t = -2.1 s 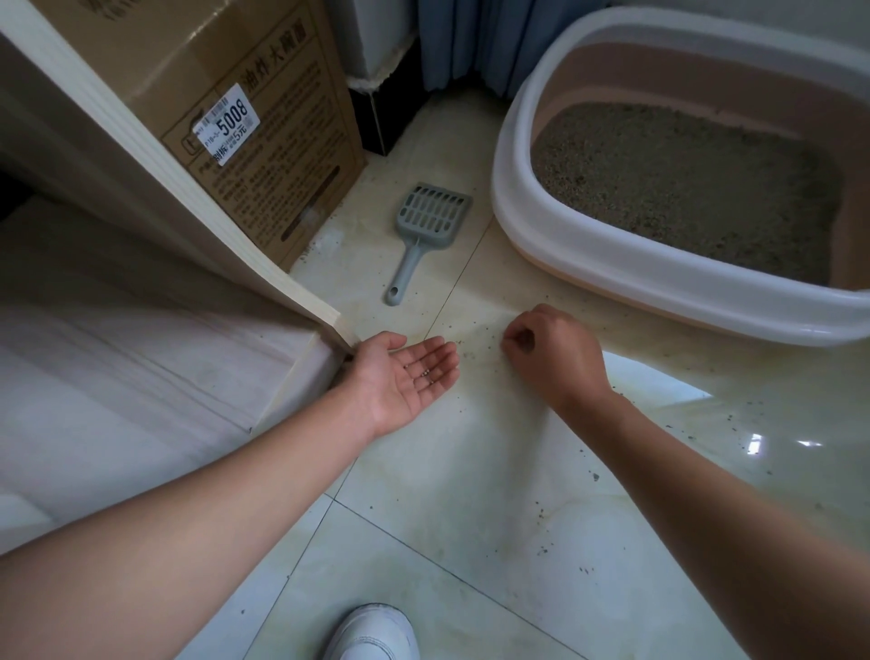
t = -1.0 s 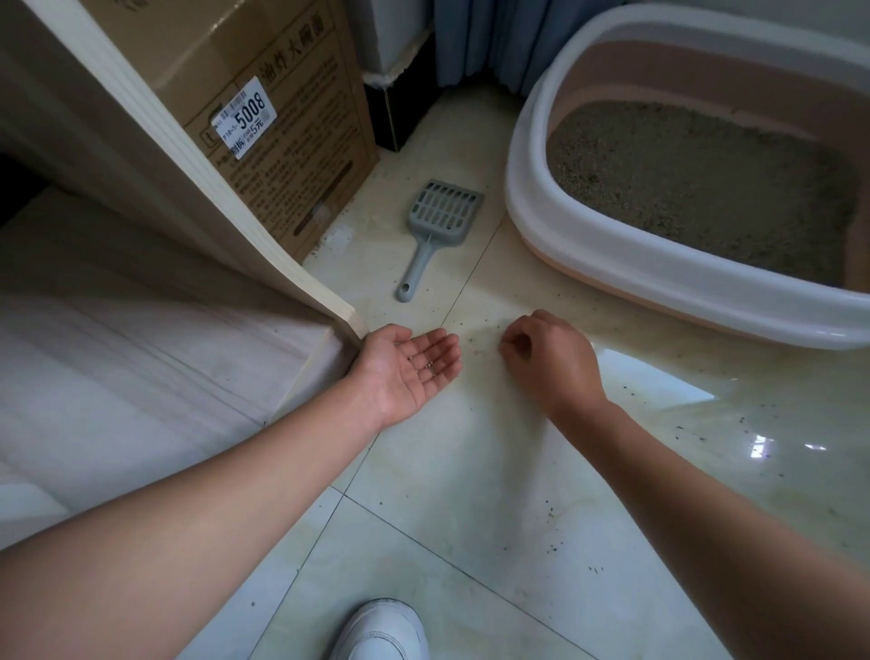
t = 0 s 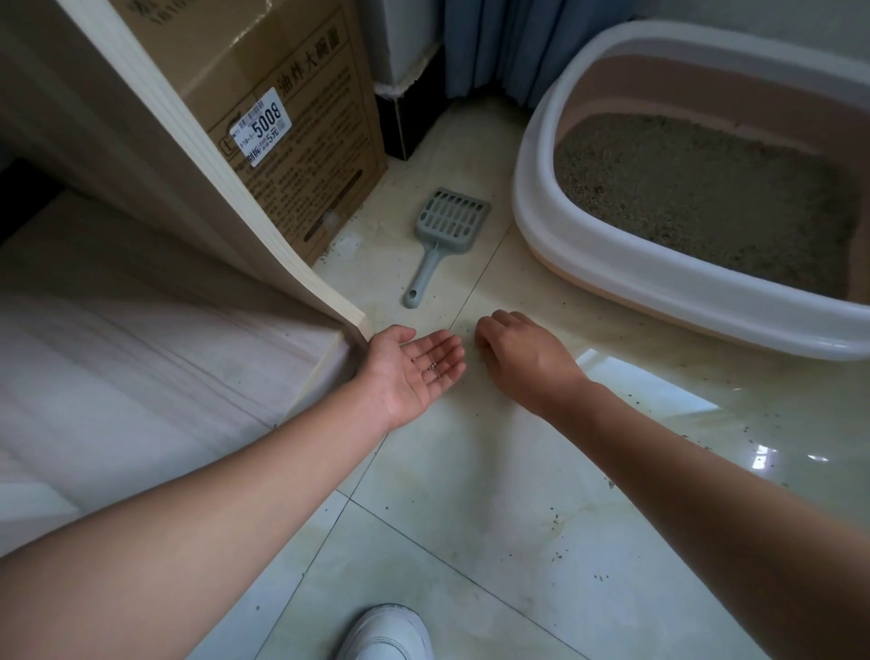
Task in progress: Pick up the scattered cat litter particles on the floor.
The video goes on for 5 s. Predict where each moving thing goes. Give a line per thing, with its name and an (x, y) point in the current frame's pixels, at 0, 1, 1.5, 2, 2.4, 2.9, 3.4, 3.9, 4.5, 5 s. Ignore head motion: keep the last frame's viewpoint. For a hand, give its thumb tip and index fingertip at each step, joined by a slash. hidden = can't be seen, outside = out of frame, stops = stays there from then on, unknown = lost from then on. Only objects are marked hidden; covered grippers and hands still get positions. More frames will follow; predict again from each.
small bunch of gray cat litter particles: (432, 366) (426, 362) (426, 362) (446, 345) (550, 294) (787, 178) outside outside hidden hidden
left hand: (419, 337)/(450, 338) (415, 334)/(443, 334) (413, 331)/(443, 333) (436, 312)/(476, 316) (609, 254)/(659, 243) (798, 141)/outside (866, 55)/outside outside unknown
right hand: (489, 342)/(491, 347) (472, 351)/(482, 353) (468, 346)/(471, 353) (524, 310)/(521, 317) (637, 266)/(622, 248) outside/(867, 144) outside outside unknown

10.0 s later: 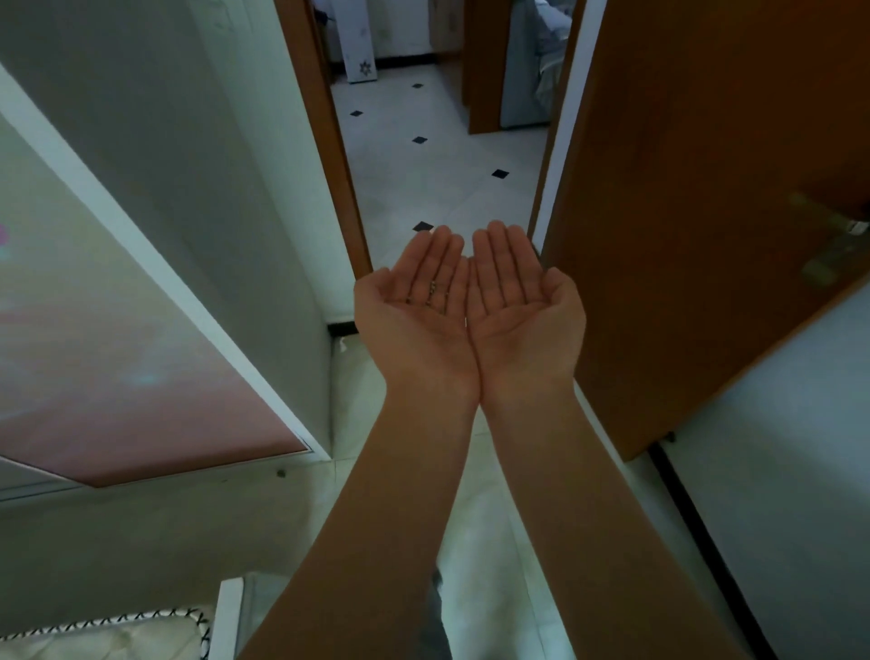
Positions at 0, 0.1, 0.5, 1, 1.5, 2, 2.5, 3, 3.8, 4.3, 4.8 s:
small bunch of gray cat litter particles: (432, 287) (419, 251) (425, 134) (429, 109) (451, 91) (489, 109) (471, 186) (464, 254) (491, 274) hidden hidden
left hand: (397, 272)/(437, 237) (388, 238)/(422, 208) (404, 122)/(430, 107) (416, 99)/(433, 91) (440, 83)/(456, 77) (483, 100)/(498, 100) (465, 178)/(478, 181) (462, 246)/(473, 249) (493, 267)/(499, 274) (502, 264)/(504, 276) (502, 267)/(503, 273)
right hand: (540, 271)/(497, 232) (511, 237)/(472, 202) (490, 127)/(464, 100) (471, 104)/(455, 89) (487, 86)/(475, 73) (518, 112)/(513, 101) (494, 192)/(489, 182) (483, 260)/(480, 251) (508, 280)/(505, 278) stops

